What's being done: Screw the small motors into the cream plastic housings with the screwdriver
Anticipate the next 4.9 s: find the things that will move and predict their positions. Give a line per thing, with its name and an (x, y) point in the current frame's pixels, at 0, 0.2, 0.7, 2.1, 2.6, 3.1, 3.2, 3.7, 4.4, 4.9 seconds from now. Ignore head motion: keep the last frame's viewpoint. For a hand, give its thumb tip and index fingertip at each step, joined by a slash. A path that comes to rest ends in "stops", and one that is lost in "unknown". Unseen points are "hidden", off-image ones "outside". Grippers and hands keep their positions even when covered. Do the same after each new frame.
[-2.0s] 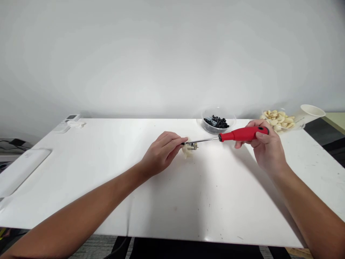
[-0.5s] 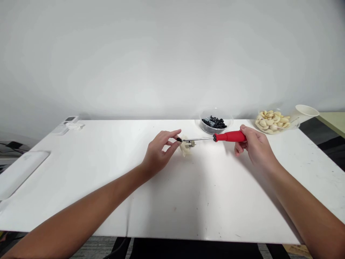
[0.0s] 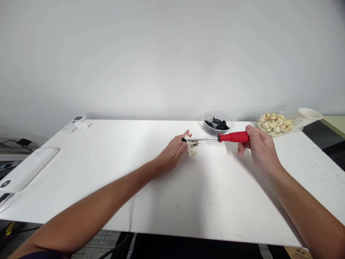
red-handled screwdriver: (225, 137) (223, 139) (211, 137) (211, 141) (212, 144) (211, 150) (211, 151) (211, 146) (211, 146) (212, 151)
cream plastic housing with motor: (191, 147) (189, 147) (178, 139) (174, 144) (175, 145) stops
small black screw fitting: (184, 140) (181, 139) (171, 128) (173, 132) (175, 134) stops
left hand: (187, 145)/(194, 142) (186, 143)/(193, 146) (172, 127)/(186, 139) (177, 140)/(180, 142) (177, 142)/(180, 144) (177, 143)/(179, 145) (178, 143)/(180, 146) (177, 140)/(179, 143) (176, 141)/(179, 144) (179, 145)/(180, 146)
right hand: (246, 127)/(244, 141) (245, 128)/(241, 141) (225, 139)/(223, 138) (221, 146)/(221, 141) (222, 140)/(230, 152) (217, 147)/(222, 160) (218, 147)/(221, 162) (217, 154)/(218, 145) (214, 153)/(215, 146) (216, 150)/(221, 159)

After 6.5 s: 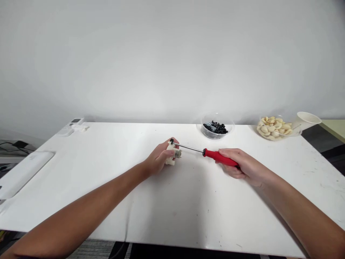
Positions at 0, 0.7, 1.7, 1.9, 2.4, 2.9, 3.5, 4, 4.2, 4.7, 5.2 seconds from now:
red-handled screwdriver: (210, 154) (208, 152) (209, 153) (210, 156) (208, 151) (209, 155) (211, 155) (208, 155) (208, 155) (212, 155) (205, 147)
small black screw fitting: (172, 141) (171, 138) (172, 138) (172, 142) (170, 139) (174, 141) (174, 141) (174, 142) (173, 141) (174, 140) (187, 150)
left hand: (175, 151)/(177, 150) (173, 148)/(177, 148) (175, 148)/(177, 149) (177, 152)/(178, 150) (176, 150)/(177, 148) (174, 144)/(176, 154) (177, 150)/(177, 152) (174, 145)/(176, 153) (174, 148)/(176, 151) (178, 150)/(177, 148) (184, 158)/(185, 146)
right hand: (218, 150)/(219, 164) (216, 157)/(219, 158) (215, 156)/(218, 157) (217, 151)/(222, 163) (217, 160)/(216, 151) (214, 162)/(214, 156) (215, 154)/(221, 163) (213, 163)/(212, 156) (211, 160)/(212, 160) (216, 154)/(220, 162) (211, 155)/(209, 146)

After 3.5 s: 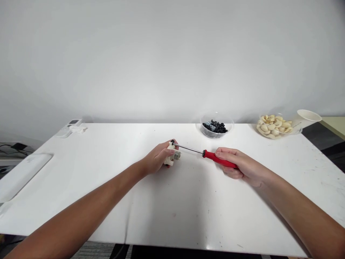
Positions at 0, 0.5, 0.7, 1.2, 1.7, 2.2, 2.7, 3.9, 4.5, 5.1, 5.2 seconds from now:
red-handled screwdriver: (210, 155) (207, 155) (207, 155) (212, 154) (205, 147) (203, 139) stops
cream plastic housing with motor: (171, 155) (169, 154) (170, 154) (172, 151) (178, 152) (188, 154) (190, 157) (191, 157) (189, 154) (192, 152) (192, 151)
small black screw fitting: (172, 142) (172, 142) (172, 142) (173, 140) (186, 150) (197, 155) (198, 160) (204, 159) (203, 154) (206, 151) (206, 150)
left hand: (175, 150)/(176, 153) (173, 146)/(175, 153) (173, 148)/(175, 151) (177, 151)/(176, 148) (183, 158)/(184, 146) (194, 162)/(198, 146) (193, 168)/(201, 145) (188, 163)/(196, 150) (188, 161)/(194, 144) (193, 169)/(194, 141) (193, 169)/(194, 141)
right hand: (214, 153)/(221, 162) (212, 163)/(211, 156) (210, 160)/(211, 160) (215, 153)/(219, 162) (210, 155)/(208, 146) (196, 159)/(195, 154) (198, 163)/(198, 162) (203, 160)/(205, 161) (202, 156)/(199, 155) (205, 152)/(203, 152) (206, 153)/(202, 151)

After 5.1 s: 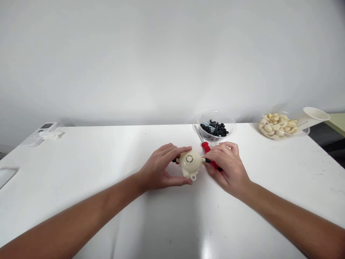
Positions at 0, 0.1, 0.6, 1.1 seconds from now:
cream plastic housing with motor: (191, 163) (191, 161) (192, 158) (194, 153)
left hand: (193, 184)/(194, 150) (193, 183)/(193, 150) (184, 168)/(185, 143) (181, 151)/(185, 147)
right hand: (206, 162)/(204, 162) (207, 162)/(203, 161) (208, 158)/(201, 156) (210, 153)/(205, 159)

